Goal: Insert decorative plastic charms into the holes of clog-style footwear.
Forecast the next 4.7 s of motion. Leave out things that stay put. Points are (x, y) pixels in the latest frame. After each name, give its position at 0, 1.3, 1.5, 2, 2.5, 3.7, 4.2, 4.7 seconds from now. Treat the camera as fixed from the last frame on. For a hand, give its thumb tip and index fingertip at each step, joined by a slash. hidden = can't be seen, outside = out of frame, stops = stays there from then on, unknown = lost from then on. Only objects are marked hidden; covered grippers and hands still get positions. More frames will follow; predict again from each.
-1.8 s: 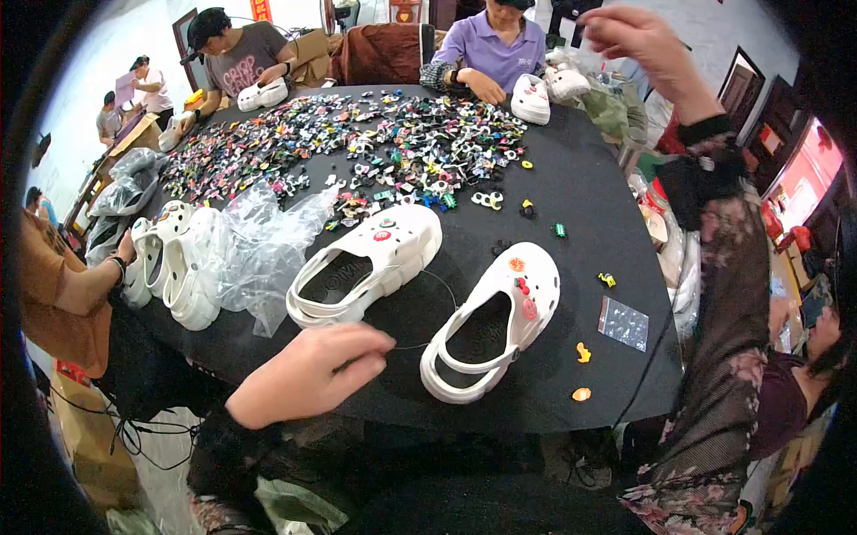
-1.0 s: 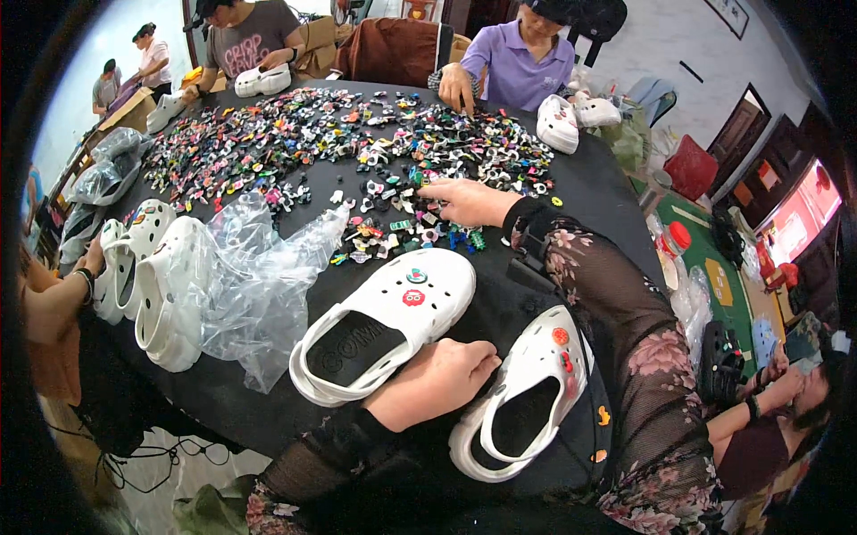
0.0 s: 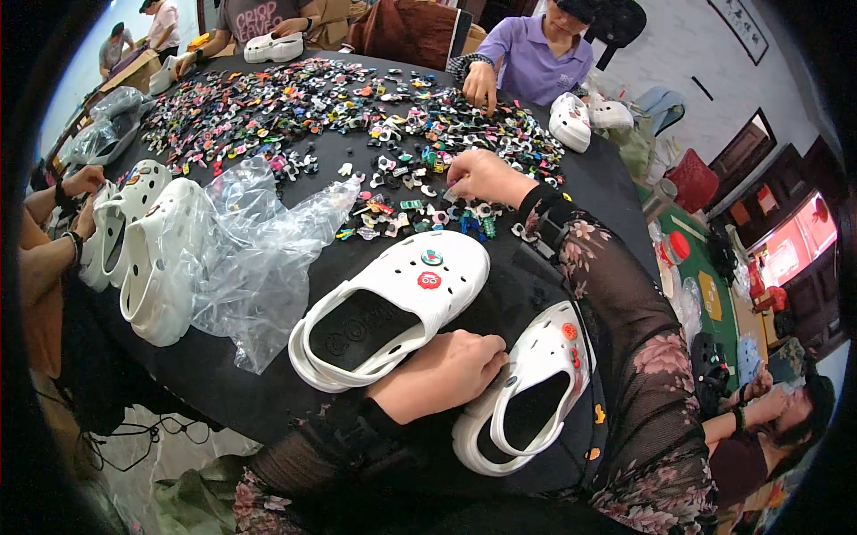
purple charm: hidden (553, 167) (575, 152) (668, 151) (598, 275) (474, 292) (473, 306) (475, 314)
left hand: (503, 359)/(497, 352) (503, 325)/(507, 321) (570, 353)/(561, 347) (647, 420)/(638, 347) (610, 438)/(609, 390) (467, 311)/(451, 306) (455, 311)/(457, 316) (461, 304)/(463, 309)
right hand: (455, 191)/(452, 182) (556, 160)/(552, 164) (585, 146)/(574, 146) (667, 151)/(651, 158) (615, 262)/(600, 256) (492, 283)/(475, 281) (510, 292)/(489, 271) (495, 331)/(493, 311)

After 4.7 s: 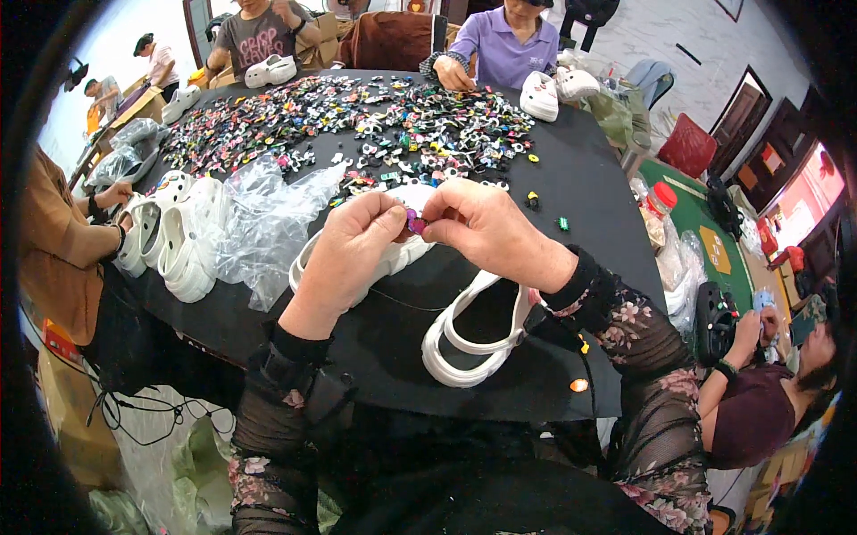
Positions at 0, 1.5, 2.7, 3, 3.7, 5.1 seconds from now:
white clog with round red and teal charms: (375, 243) (375, 243) (389, 235) (392, 231) (385, 234) (375, 228)
purple charm: (414, 222) (432, 215) (429, 213) (428, 212) (422, 229) (405, 221)
left hand: (400, 213)/(407, 221) (359, 222)/(368, 218) (393, 227)/(401, 218) (401, 246)/(407, 228) (409, 253)/(416, 244) (394, 244)/(401, 225)
right hand: (431, 233)/(429, 219) (441, 223)/(444, 209) (435, 212)/(428, 205) (432, 224)/(417, 211) (429, 228)/(424, 217) (420, 238)/(415, 222)

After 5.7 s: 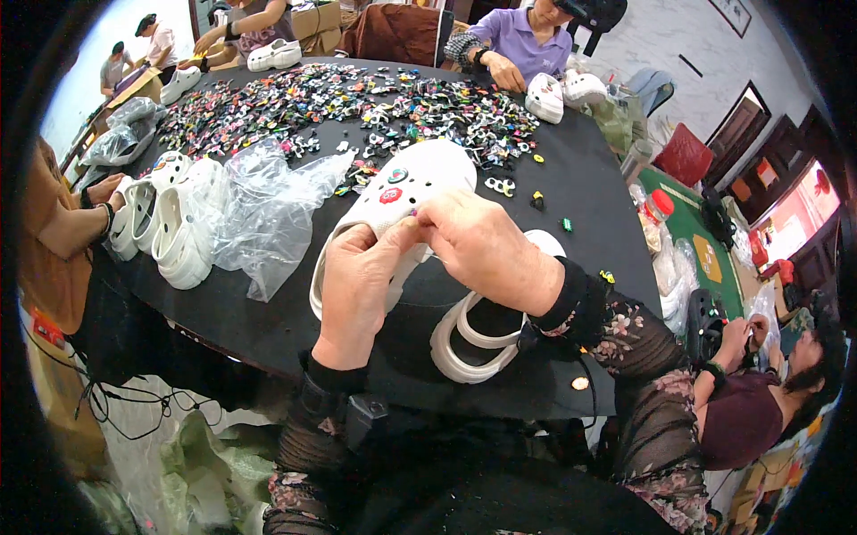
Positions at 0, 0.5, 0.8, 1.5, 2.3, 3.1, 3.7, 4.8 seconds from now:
white clog with round red and teal charms: (388, 218) (403, 221) (405, 222) (398, 220) (403, 223) (434, 239) (439, 250) (439, 244)
white clog with orange, cherry and pink charms: (490, 314) (490, 314) (490, 314) (490, 314) (490, 314) (490, 314) (497, 299) (485, 298)
purple charm: (415, 214) (405, 229) (409, 229) (412, 223) (431, 217) (450, 242) (468, 266) (449, 265)
left hand: (403, 221)/(413, 223) (385, 218)/(391, 211) (386, 222)/(393, 212) (405, 244)/(402, 257) (420, 235)/(420, 245) (433, 252)/(419, 265) (456, 297)/(438, 292) (431, 290)/(425, 281)
right hand: (425, 235)/(432, 220) (429, 234)/(421, 223) (446, 229)/(430, 217) (448, 263)/(429, 221) (465, 244)/(444, 230) (589, 265)/(571, 246) (556, 262)/(552, 240) (540, 263)/(542, 237)

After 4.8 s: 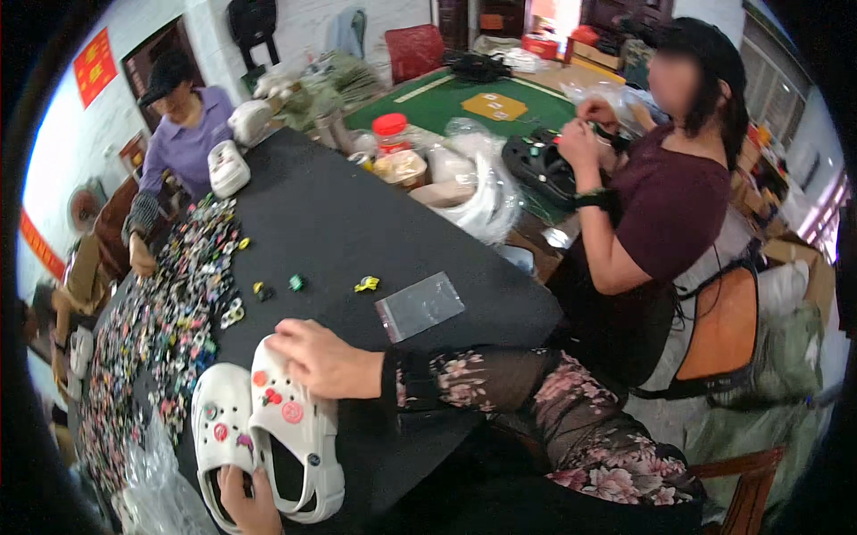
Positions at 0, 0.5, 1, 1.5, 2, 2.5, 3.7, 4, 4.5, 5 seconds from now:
white clog with round red and teal charms: (224, 439) (224, 436) (234, 431) (228, 445) (223, 442) (226, 443) (229, 377) (253, 296) (313, 250) (316, 262)
white clog with orange, cherry and pink charms: (295, 428) (294, 432) (307, 422) (298, 425) (294, 429) (291, 427) (301, 385) (323, 301) (371, 206) (386, 226)
purple charm: (245, 441) (240, 441) (253, 428) (246, 437) (236, 435) (234, 438) (243, 378) hidden hidden hidden
yellow and black charm: (367, 284) (367, 284) (367, 284) (367, 284) (367, 284) (358, 291) (273, 300) stops
left hand: (254, 472)/(245, 470) (257, 467)/(241, 485) (261, 462)/(248, 478) (262, 459)/(251, 481) (252, 460)/(241, 478) (252, 462)/(241, 474) (256, 413)/(235, 427) (280, 299)/(264, 313) (347, 247)/(343, 252) (267, 361)/(268, 356)
right hand: (293, 364)/(272, 343) (284, 368)/(268, 346) (296, 359)/(280, 338) (345, 227)/(278, 246) (271, 361)/(282, 362) (348, 281)/(357, 270) (312, 283)/(300, 272) (343, 284)/(320, 273) (343, 268)/(325, 254) (321, 304)/(309, 303)

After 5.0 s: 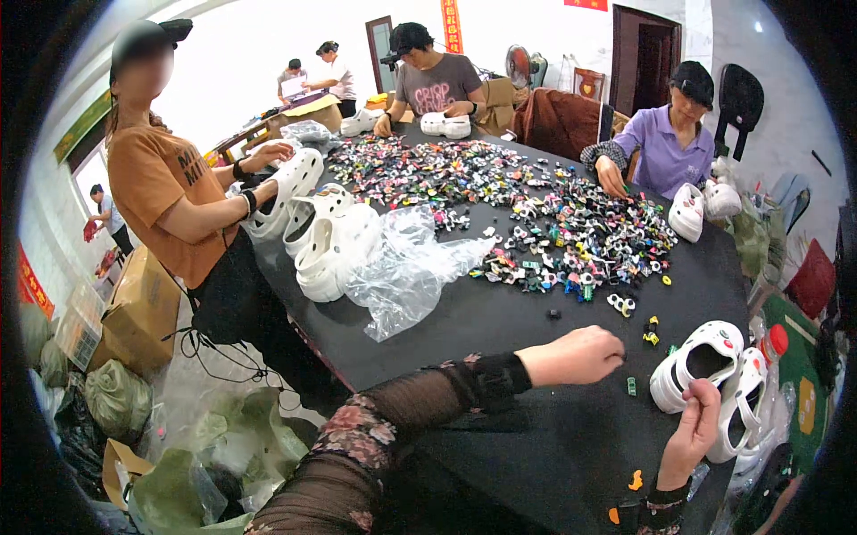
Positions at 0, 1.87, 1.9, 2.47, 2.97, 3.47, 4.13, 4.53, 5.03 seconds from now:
left hand: (617, 362)/(615, 358) (445, 263)/(445, 268) (470, 268)/(468, 273) (498, 302)/(500, 304) stops
right hand: (695, 399)/(693, 388) (680, 386)/(658, 400) (678, 386)/(656, 400) (674, 391)/(647, 410) (672, 391)/(647, 409) (671, 390)/(647, 410) (665, 393)/(643, 413) stops

